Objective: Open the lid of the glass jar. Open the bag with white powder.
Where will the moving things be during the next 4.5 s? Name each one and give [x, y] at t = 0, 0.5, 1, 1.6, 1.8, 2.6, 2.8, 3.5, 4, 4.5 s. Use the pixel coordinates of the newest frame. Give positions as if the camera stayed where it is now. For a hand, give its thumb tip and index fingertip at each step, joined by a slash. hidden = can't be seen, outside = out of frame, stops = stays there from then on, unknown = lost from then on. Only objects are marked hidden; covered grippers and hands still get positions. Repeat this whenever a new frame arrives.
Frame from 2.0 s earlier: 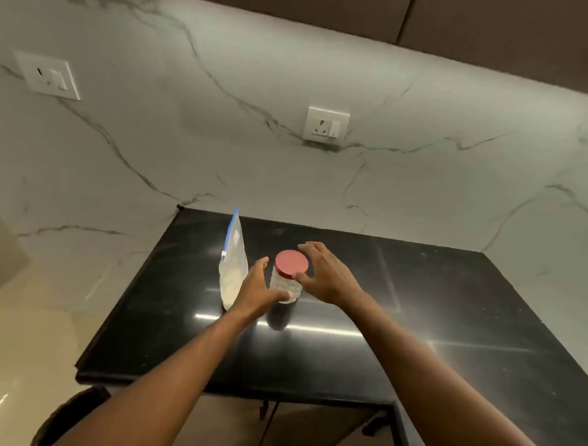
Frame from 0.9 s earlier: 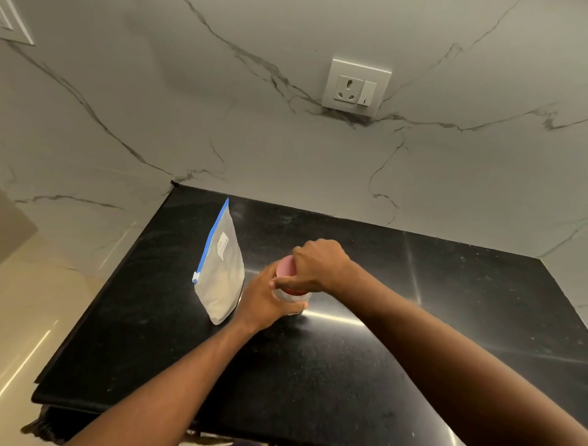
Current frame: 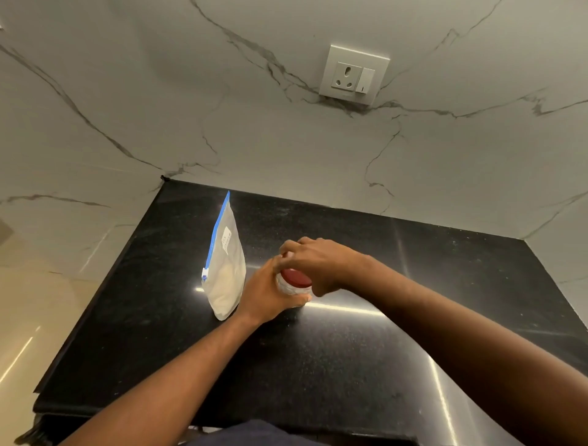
red jar lid: [296, 274] [293, 272] [297, 271] [334, 278] stops
left hand: [312, 297]/[294, 256] [314, 295]/[300, 261] [316, 297]/[299, 257] [314, 296]/[291, 255] [319, 298]/[286, 251] [212, 288]/[199, 279] [207, 282]/[197, 275] [190, 293]/[186, 286] [192, 241]/[196, 241] [202, 242]/[208, 248]
right hand: [309, 290]/[272, 261] [323, 287]/[274, 273] [306, 288]/[276, 251] [320, 293]/[342, 284] [320, 295]/[337, 291] [209, 268]/[183, 262] [204, 267]/[181, 264] [240, 208]/[223, 200] [220, 224]/[225, 234] [210, 237]/[208, 241]

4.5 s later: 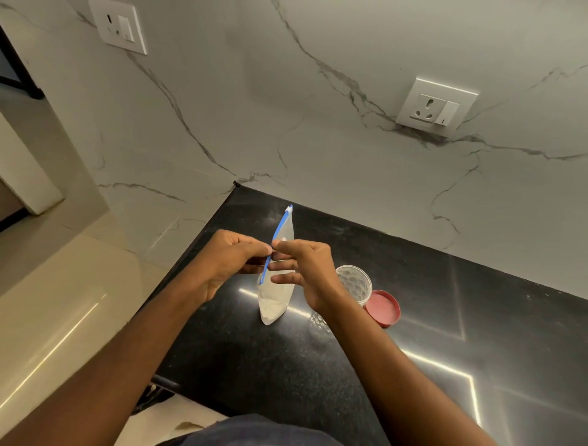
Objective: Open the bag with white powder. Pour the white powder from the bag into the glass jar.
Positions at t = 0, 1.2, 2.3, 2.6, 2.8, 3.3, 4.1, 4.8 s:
clear plastic bag with blue zipper: [277, 271] [278, 271] [286, 245] [327, 195] [352, 207] [423, 247] [418, 271] [412, 271]
left hand: [267, 245]/[271, 252] [269, 250]/[270, 259] [307, 202]/[298, 212] [366, 146]/[349, 153] [398, 142]/[383, 153] [399, 196]/[400, 204] [362, 239]/[367, 238] [355, 238]/[360, 239]
right hand: [275, 242]/[272, 245] [283, 242]/[280, 254] [325, 250]/[322, 249] [378, 229]/[369, 231] [405, 229]/[392, 234] [534, 250]/[518, 270] [518, 254]/[514, 262] [503, 243]/[499, 259]

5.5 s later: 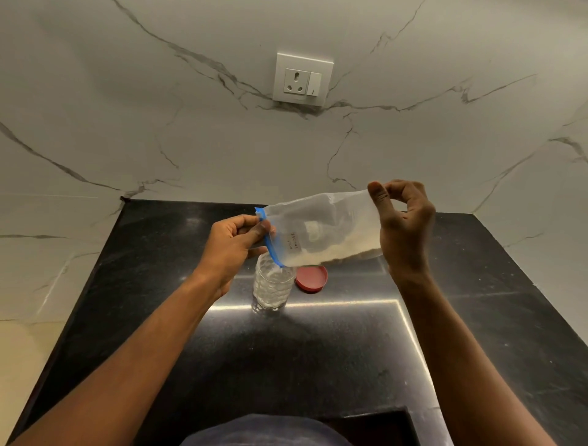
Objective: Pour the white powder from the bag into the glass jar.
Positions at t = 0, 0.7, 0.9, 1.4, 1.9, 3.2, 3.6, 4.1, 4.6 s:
clear plastic bag with blue zipper: [322, 229] [320, 227] [321, 226] [322, 225] [321, 223] [317, 229] [318, 240] [318, 242] [315, 238]
left hand: [264, 223]/[269, 222] [262, 222]/[267, 219] [262, 221]/[266, 218] [261, 222]/[266, 219] [262, 221]/[265, 219] [270, 231]/[248, 214] [359, 208]/[350, 198] [354, 214]/[352, 211] [265, 242]/[268, 238]
right hand: [376, 184]/[382, 191] [375, 178]/[381, 186] [376, 177]/[383, 184] [377, 177]/[383, 184] [373, 175]/[380, 182] [368, 184]/[375, 187] [367, 196]/[371, 200] [357, 237]/[355, 231] [359, 230]/[355, 230]

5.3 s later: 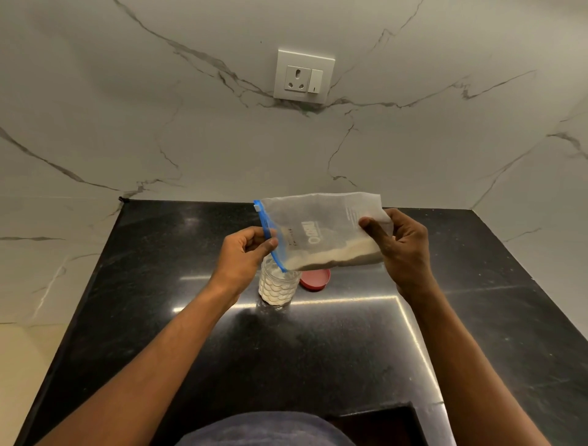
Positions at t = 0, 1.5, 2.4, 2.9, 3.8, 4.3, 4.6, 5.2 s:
right hand: [366, 220]/[366, 219] [367, 215]/[372, 221] [363, 209]/[367, 215] [360, 208]/[365, 216] [356, 209]/[363, 215] [361, 204]/[368, 211] [356, 210]/[363, 215] [353, 212]/[360, 213]

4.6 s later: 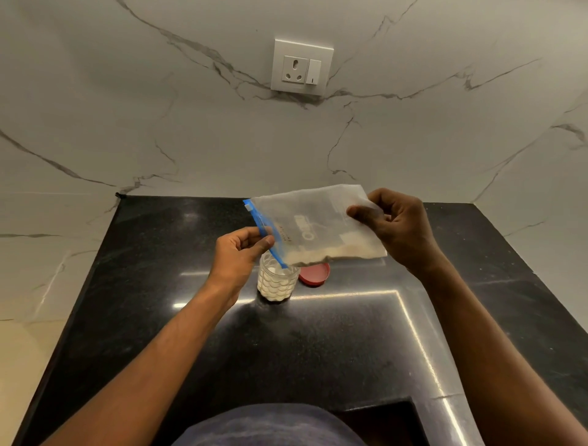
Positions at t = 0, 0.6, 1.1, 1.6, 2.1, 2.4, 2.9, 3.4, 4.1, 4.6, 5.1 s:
clear plastic bag with blue zipper: [318, 225] [316, 226] [318, 226] [311, 228] [306, 226] [301, 230] [295, 233] [292, 221] [300, 226] [302, 232] [296, 244]
left hand: [269, 239]/[271, 229] [268, 241]/[269, 231] [268, 241]/[269, 232] [265, 241]/[265, 231] [263, 242]/[263, 234] [260, 245]/[260, 238] [260, 247]/[258, 240] [260, 245]/[257, 236] [262, 243]/[259, 234] [261, 246]/[259, 237] [263, 251]/[265, 240]
right hand: [355, 205]/[362, 210] [352, 207]/[358, 208] [354, 202]/[360, 204] [341, 205]/[344, 205] [339, 208]/[340, 196] [348, 229]/[351, 217] [340, 227]/[344, 220] [338, 222]/[334, 212] [348, 218]/[347, 210] [341, 235]/[343, 232] [307, 249]/[310, 239]

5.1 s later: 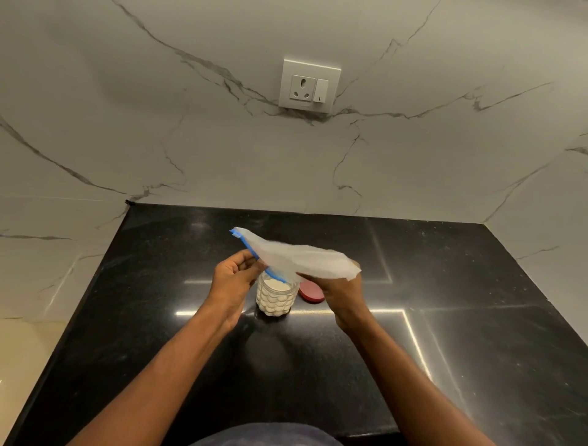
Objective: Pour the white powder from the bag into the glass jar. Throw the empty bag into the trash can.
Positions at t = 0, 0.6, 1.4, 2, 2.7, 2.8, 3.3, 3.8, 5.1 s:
clear plastic bag with blue zipper: [296, 259] [304, 238] [318, 245] [331, 220] [312, 264] [305, 273] [294, 274] [295, 266] [273, 255]
left hand: [263, 265]/[266, 254] [262, 261]/[263, 247] [269, 256]/[270, 240] [274, 221]/[276, 213] [287, 209]/[293, 200] [283, 213]/[287, 204] [315, 213]/[310, 205] [313, 205]/[314, 205] [248, 248]/[253, 220]
right hand: [306, 265]/[310, 255] [333, 233]/[377, 194] [349, 216]/[351, 216] [386, 198]/[382, 199] [354, 202]/[347, 204] [348, 206]/[343, 208] [324, 217]/[316, 218] [331, 205]/[324, 209] [297, 255]/[299, 230]

